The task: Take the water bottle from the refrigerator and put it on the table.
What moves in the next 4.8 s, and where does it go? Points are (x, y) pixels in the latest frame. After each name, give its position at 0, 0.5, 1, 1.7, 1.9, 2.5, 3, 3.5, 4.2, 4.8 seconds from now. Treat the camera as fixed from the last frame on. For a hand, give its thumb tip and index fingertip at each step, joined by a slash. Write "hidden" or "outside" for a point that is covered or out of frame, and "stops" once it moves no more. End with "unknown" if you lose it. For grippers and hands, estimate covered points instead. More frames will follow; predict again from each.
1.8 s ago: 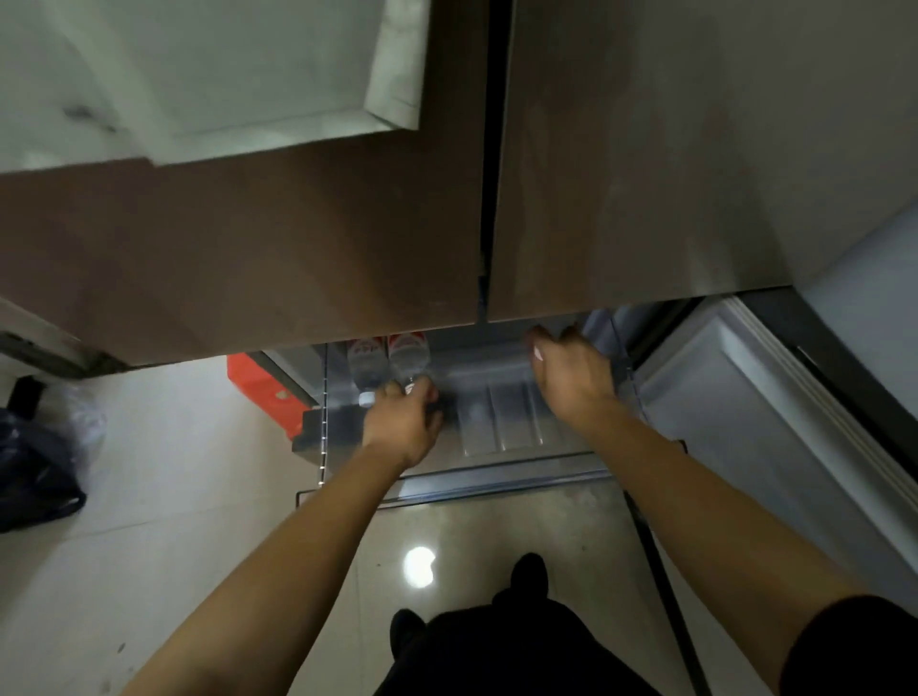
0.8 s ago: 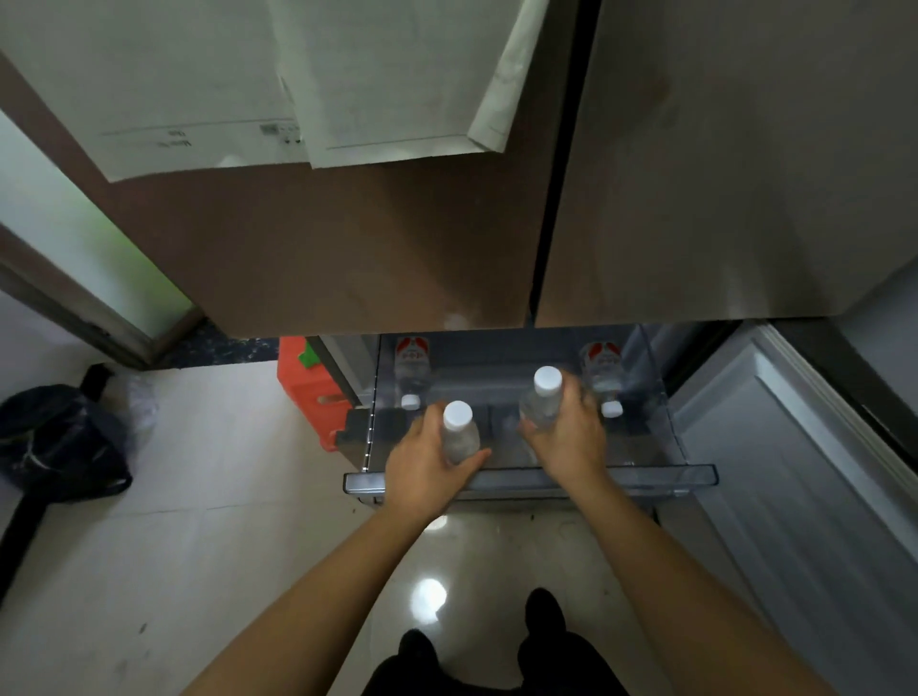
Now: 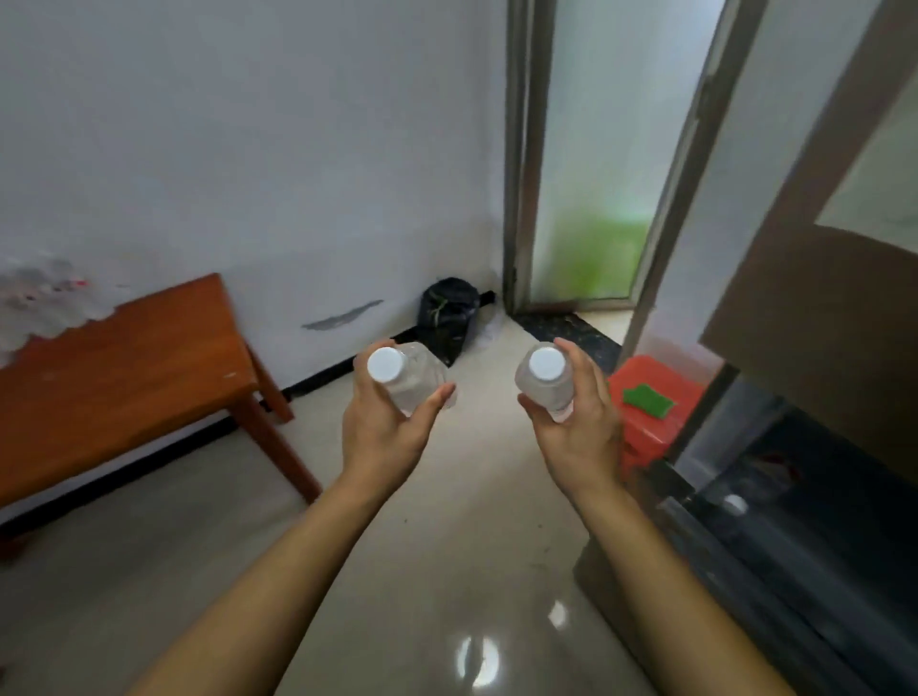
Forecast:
clear water bottle with white cap: (412, 379) outside outside outside outside outside outside outside hidden hidden
clear water bottle with white cap: (546, 382) (128, 371) (52, 312) (12, 292) (10, 303) outside outside outside hidden hidden
left hand: (448, 388)/(392, 346) outside outside outside outside outside outside (17, 229)/(6, 210) (200, 302)/(249, 267) (374, 479)/(423, 423)
right hand: (522, 398)/(556, 344) (101, 397)/(119, 337) (37, 328)/(40, 290) outside/(3, 272) outside/(2, 284) outside outside (77, 228)/(96, 199) (240, 375)/(260, 361) (404, 648)/outside

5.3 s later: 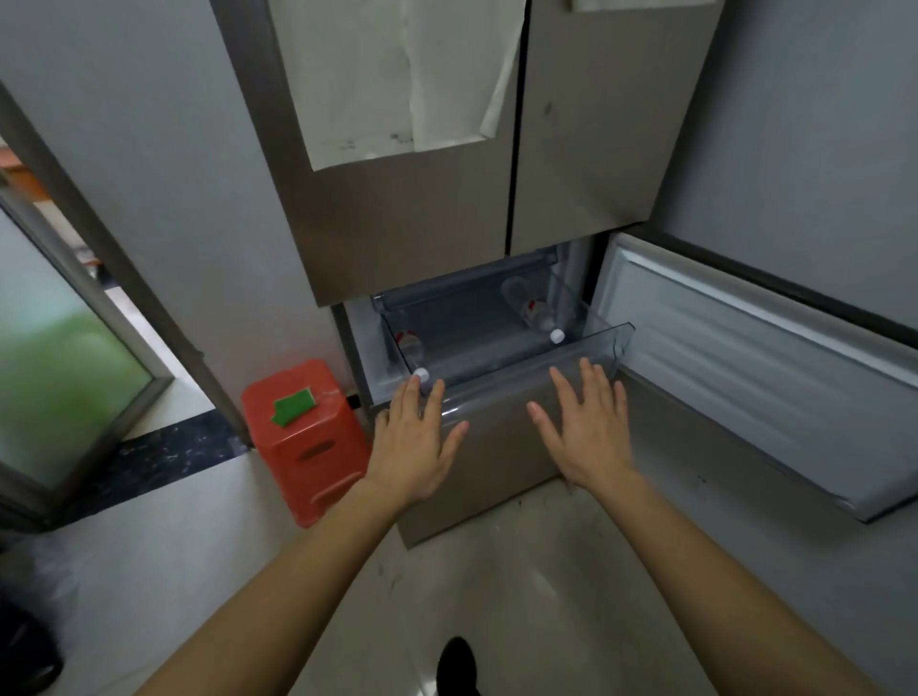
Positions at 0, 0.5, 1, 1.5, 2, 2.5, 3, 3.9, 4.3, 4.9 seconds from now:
clear water bottle with white cap: (412, 352) (412, 352) (410, 358) (423, 368) (441, 336) (474, 364) (454, 358) outside hidden hidden
clear water bottle with white cap: (532, 309) (532, 309) (540, 311) (540, 323) (536, 303) (520, 329) (501, 341) (288, 645) hidden hidden
left hand: (463, 419)/(436, 375) (466, 356)/(444, 351) (468, 374)/(427, 363) (469, 392)/(453, 390) (456, 322)/(440, 322) (499, 341)/(470, 348) (487, 330)/(446, 340) outside unknown
right hand: (536, 404)/(558, 370) (521, 335)/(539, 330) (533, 349)/(541, 332) (536, 364)/(542, 362) (529, 305)/(528, 297) (501, 342)/(519, 326) (505, 358)/(501, 328) outside/(242, 624) unknown

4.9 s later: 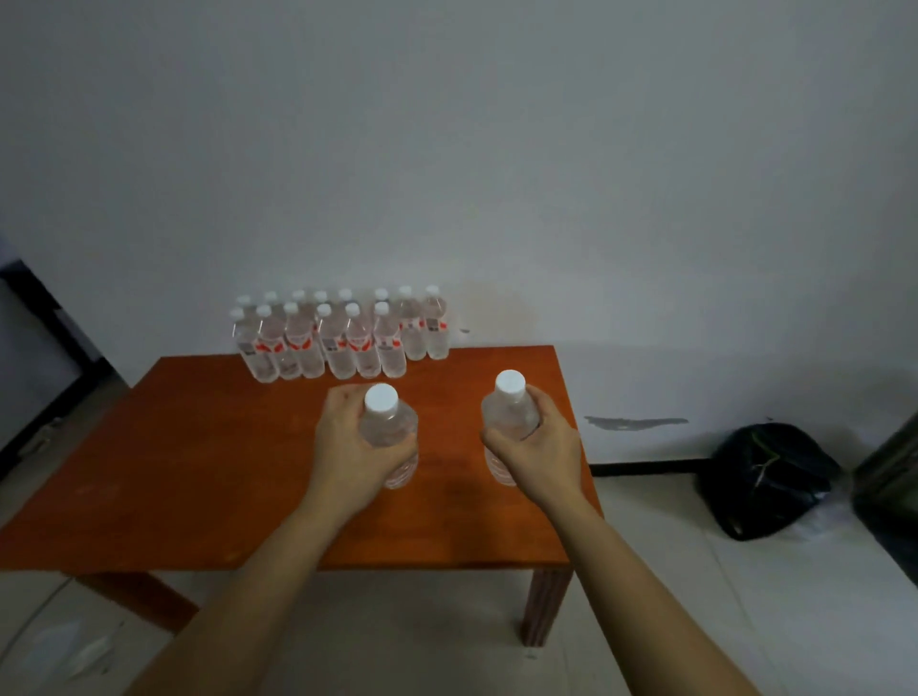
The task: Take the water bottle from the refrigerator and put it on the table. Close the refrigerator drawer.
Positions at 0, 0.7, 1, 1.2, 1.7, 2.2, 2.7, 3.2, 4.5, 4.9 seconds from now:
clear water bottle with white cap: (390, 433) (401, 344) (416, 334) (412, 328) (412, 335) (410, 328) (374, 278) hidden hidden hidden
clear water bottle with white cap: (509, 425) (458, 345) (464, 354) (456, 347) (435, 335) (434, 337) (434, 337) (434, 337) hidden hidden
left hand: (417, 440)/(391, 393) (405, 338)/(396, 318) (415, 326)/(412, 307) (412, 323)/(408, 293) (410, 326)/(406, 301) (412, 320)/(408, 292) (388, 222)/(381, 194) (618, 319)/(640, 253) unknown
right hand: (484, 423)/(517, 384) (432, 337)/(454, 322) (440, 347)/(463, 332) (440, 344)/(455, 322) (436, 331)/(435, 308) (442, 326)/(445, 287) (446, 249)/(469, 219) (688, 408)/(782, 381) unknown

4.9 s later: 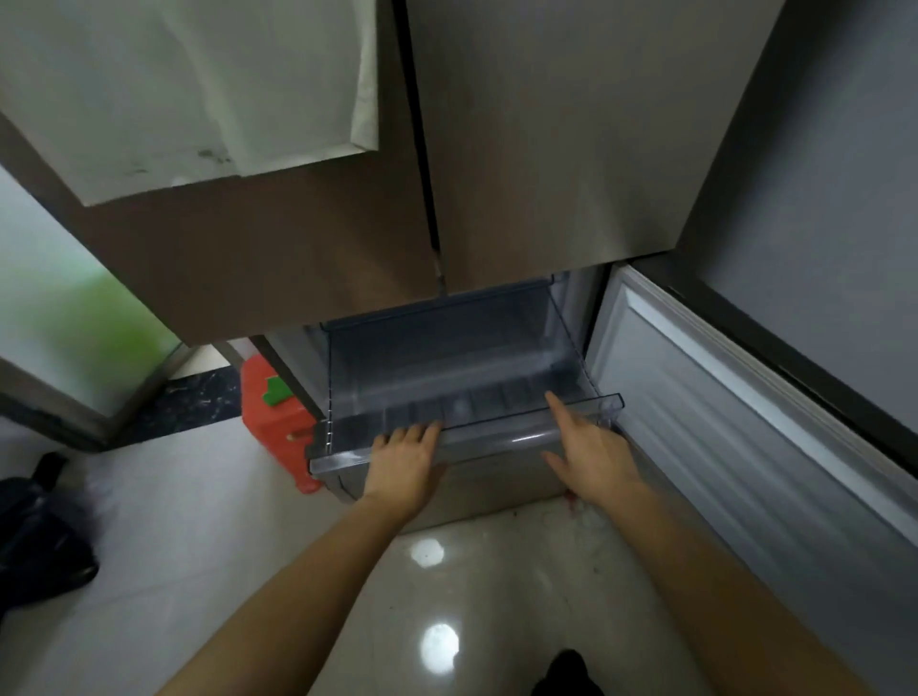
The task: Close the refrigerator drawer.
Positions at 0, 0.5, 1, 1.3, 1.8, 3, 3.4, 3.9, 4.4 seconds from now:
clear plastic refrigerator drawer: (459, 387) (462, 369) (456, 358) (450, 350) (448, 344) (422, 316) (422, 316) (422, 316) hidden
refrigerator compartment door with white lining: (767, 452) (767, 452) (767, 452) (767, 452) (767, 452) (776, 525) (599, 510) (500, 388) (470, 374)
left hand: (445, 460)/(438, 418) (439, 412)/(435, 392) (431, 435)/(424, 413) (427, 415)/(409, 363) (413, 397)/(402, 347) (741, 424)/(716, 377) (625, 567)/(646, 544) (317, 541)/(290, 468) (294, 447)/(249, 382)
right hand: (544, 448)/(552, 388) (541, 393)/(541, 357) (503, 424)/(509, 373) (486, 403)/(494, 345) (489, 376)/(487, 325) (874, 489)/(878, 451) (692, 573)/(665, 518) (397, 479)/(428, 423) (403, 417)/(409, 363)

